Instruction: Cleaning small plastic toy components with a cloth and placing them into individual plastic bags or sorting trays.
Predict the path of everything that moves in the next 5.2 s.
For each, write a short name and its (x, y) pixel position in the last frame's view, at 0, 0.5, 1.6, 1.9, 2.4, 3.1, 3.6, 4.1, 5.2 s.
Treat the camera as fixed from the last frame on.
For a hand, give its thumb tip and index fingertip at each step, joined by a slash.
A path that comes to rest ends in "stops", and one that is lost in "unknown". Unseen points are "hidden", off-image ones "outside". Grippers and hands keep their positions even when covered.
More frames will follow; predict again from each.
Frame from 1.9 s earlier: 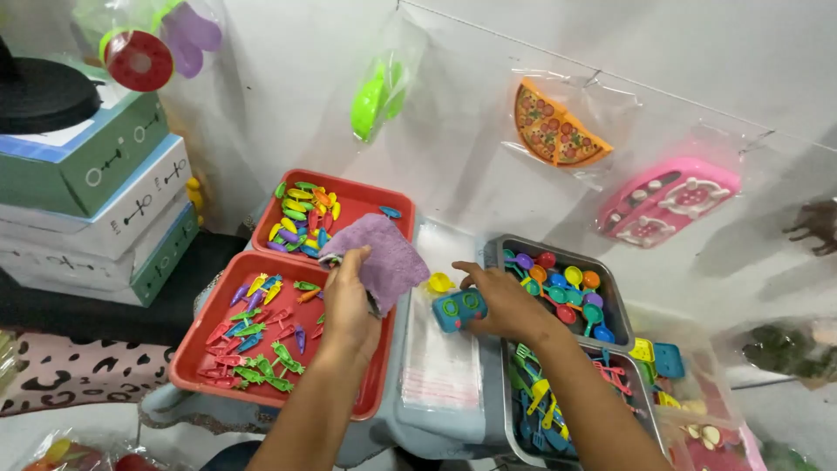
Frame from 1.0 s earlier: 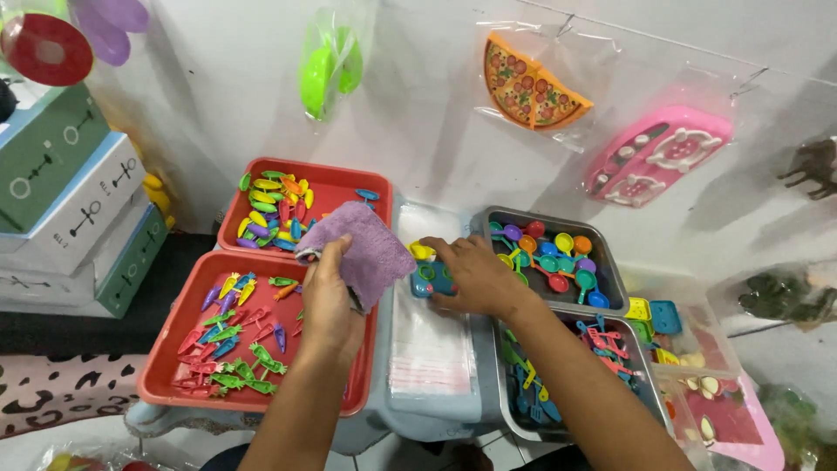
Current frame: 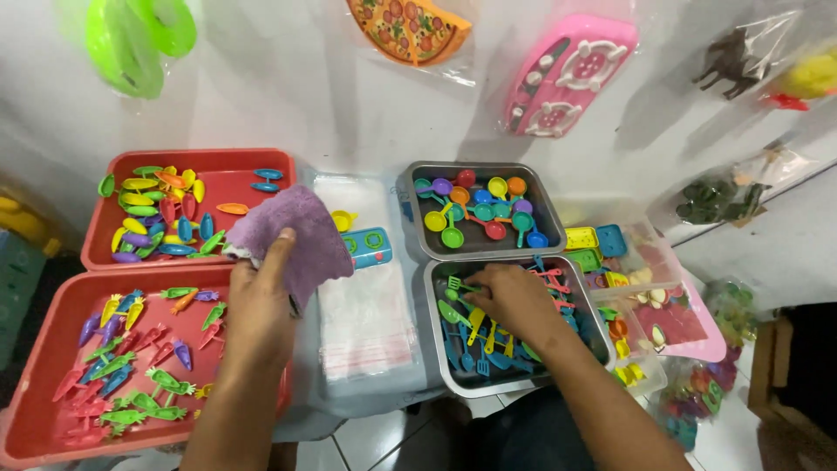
purple cleaning cloth: (298, 241) (323, 240) (379, 253) (379, 275) (392, 278) (401, 278) (413, 294) (391, 276) (400, 302)
green toy utensil set: (454, 302) (470, 261) (440, 238) (425, 253) (424, 244) (415, 230) (424, 242) (430, 238) (413, 264)
left hand: (293, 212)/(289, 231) (301, 241)/(299, 225) (353, 283)/(373, 265) (387, 289)/(386, 250) (384, 281)/(379, 253) (379, 282)/(380, 252) (392, 293)/(389, 260) (368, 282)/(366, 246) (399, 298)/(404, 272)
right hand: (472, 299)/(469, 287) (490, 262)/(490, 251) (430, 264)/(432, 248) (414, 283)/(412, 270) (429, 310)/(411, 287) (419, 295)/(412, 249) (424, 312)/(408, 251) (447, 258)/(441, 247) (427, 279)/(431, 271)

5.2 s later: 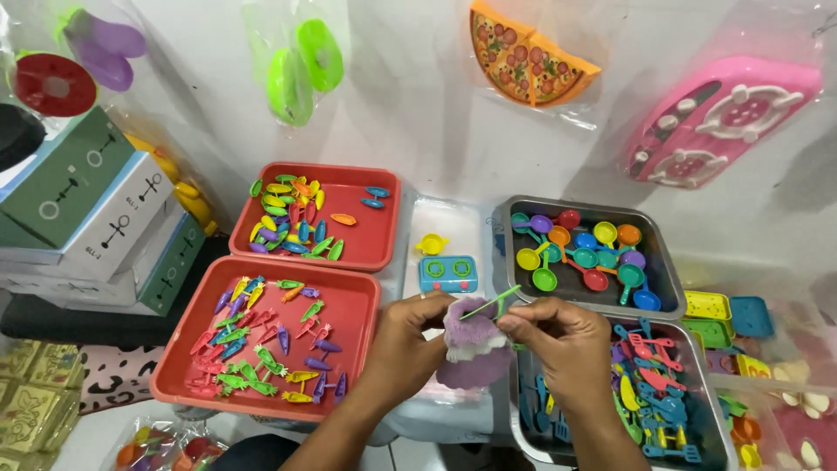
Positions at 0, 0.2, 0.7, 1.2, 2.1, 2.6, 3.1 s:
green toy utensil set: (494, 305) (491, 304) (484, 302) (499, 305) (508, 297) (513, 292) (503, 322)
left hand: (473, 339)/(482, 313) (476, 337)/(485, 314) (466, 331)/(475, 313) (468, 339)/(480, 320) (472, 343)/(473, 320) (458, 316)/(467, 283) (461, 345)/(478, 318)
right hand: (506, 324)/(512, 317) (502, 325)/(506, 318) (495, 324)/(497, 318) (522, 307)/(526, 297) (493, 346)/(469, 318) (522, 311)/(520, 296) (494, 334)/(485, 326)

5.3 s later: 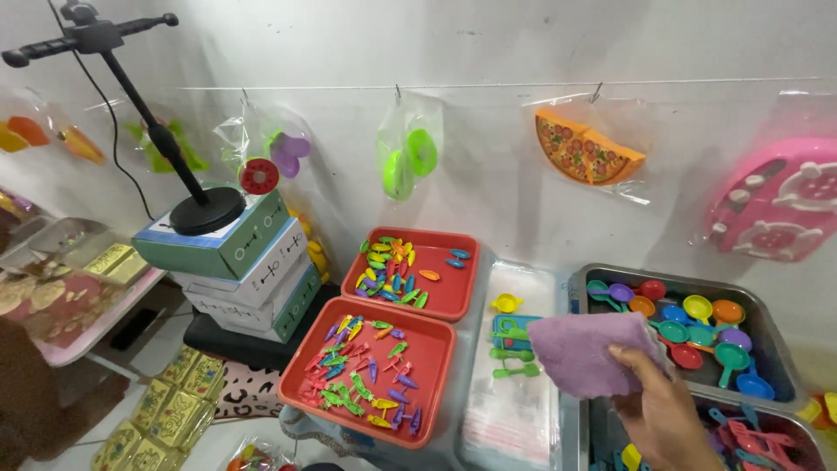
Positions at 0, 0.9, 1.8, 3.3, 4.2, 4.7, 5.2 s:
purple cleaning cloth: (591, 352) (585, 349) (525, 370) (539, 343) (537, 383) (567, 350) (560, 354)
blue two-piece plastic toy: (403, 283) hidden (504, 372) (521, 369) (520, 360) (520, 355) (524, 361)
right hand: (622, 352)/(616, 334) (616, 350)/(610, 330) (549, 385)/(533, 361) (560, 370)/(557, 348) (537, 384)/(534, 366) (636, 348)/(587, 327) (627, 365)/(582, 347)

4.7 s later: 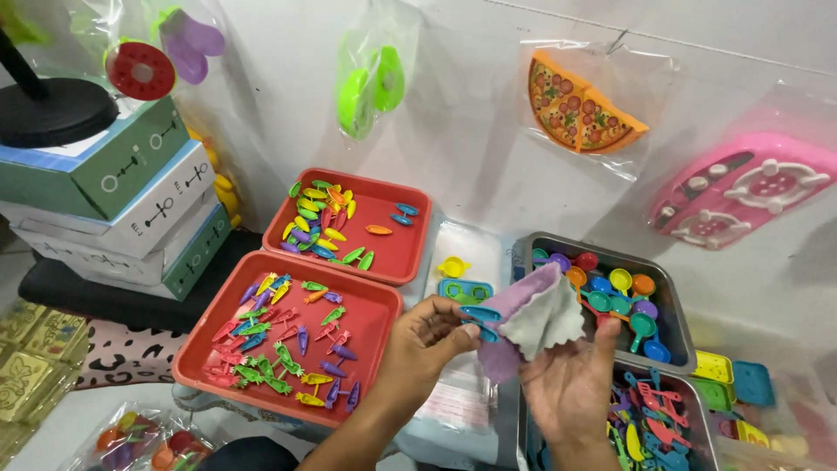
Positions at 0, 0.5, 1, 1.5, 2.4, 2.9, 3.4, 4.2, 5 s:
purple cleaning cloth: (530, 318) (520, 321) (515, 333) (495, 331) (497, 346) (508, 340) (502, 349) (592, 320) (571, 315)
blue two-piece plastic toy: (481, 322) (489, 329) (487, 323) (472, 327) (476, 335) (490, 364) (488, 352) (444, 298) (473, 317)
left hand: (474, 337)/(467, 318) (482, 343)/(476, 329) (481, 340)/(475, 328) (485, 339)/(457, 319) (476, 351)/(472, 309) (483, 348)/(490, 337) (482, 351)/(492, 333) (440, 305)/(449, 285) (293, 309)/(292, 290)
right hand: (603, 321)/(550, 296) (586, 335)/(541, 315) (560, 340)/(536, 323) (503, 350)/(489, 330) (507, 339)/(499, 323) (502, 351)/(505, 310) (506, 354)/(504, 329) (645, 308)/(615, 302) (593, 306)/(591, 290)

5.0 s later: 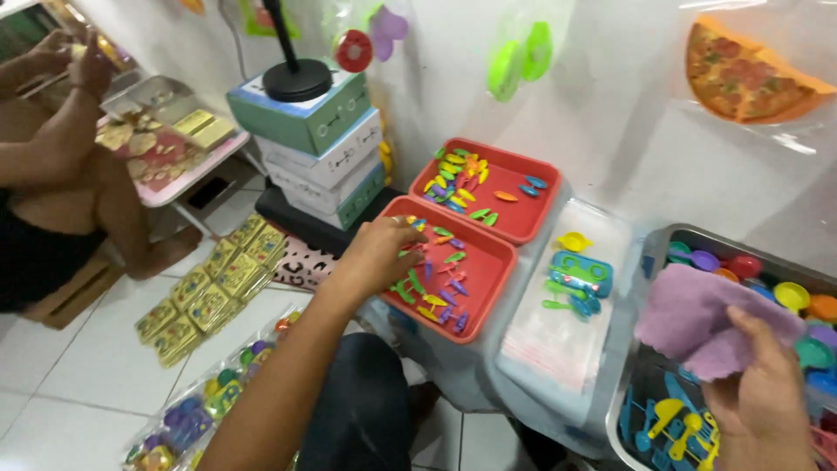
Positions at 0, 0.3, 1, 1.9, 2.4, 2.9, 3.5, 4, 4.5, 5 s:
purple cleaning cloth: (709, 321) (694, 317) (701, 322) (626, 308) (588, 306) (591, 308) (594, 313) (605, 313) (596, 312) (598, 306)
purple two-piece plastic toy: (452, 292) (452, 292) hidden (603, 272) (564, 265) (572, 274) (573, 275) (575, 271) (566, 266) hidden
left hand: (419, 255)/(421, 240) (429, 279)/(433, 257) (457, 290)/(455, 278) (598, 285)/(613, 279) (571, 289)/(594, 277) (578, 298)/(598, 277) (577, 299)/(596, 280) (577, 293)/(598, 277) (570, 283)/(587, 267) (568, 283)/(607, 279)
right hand: (741, 314)/(744, 299) (723, 307)/(733, 298) (728, 315)/(731, 300) (627, 343)/(629, 283) (582, 345)/(578, 292) (590, 346)/(584, 288) (590, 353)/(583, 299) (599, 360)/(596, 298) (589, 351)/(585, 290) (590, 332)/(590, 280)

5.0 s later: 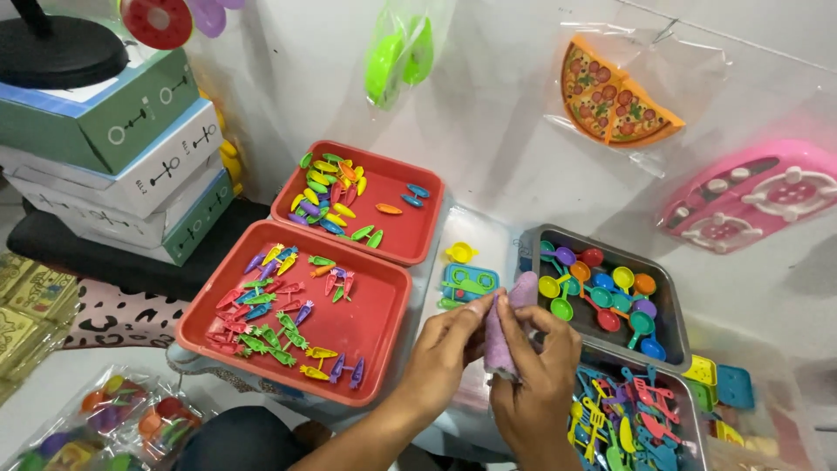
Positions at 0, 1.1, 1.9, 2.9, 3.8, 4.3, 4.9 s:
purple cleaning cloth: (505, 330) (519, 337) (533, 333) (500, 335) (565, 326) (560, 338) (587, 378)
purple two-piece plastic toy: hidden (496, 299) hidden hidden (478, 336) hidden hidden
left hand: (476, 311)/(508, 298) (478, 311)/(493, 294) (506, 343)/(507, 324) (479, 321)/(485, 296) (471, 335)/(479, 327) (495, 342)/(494, 283) (471, 352)/(479, 338)
right hand: (499, 356)/(497, 305) (524, 367)/(513, 325) (512, 344)/(521, 328) (507, 359)/(499, 313) (596, 313)/(594, 302) (587, 328)/(582, 314) (623, 360)/(615, 341)

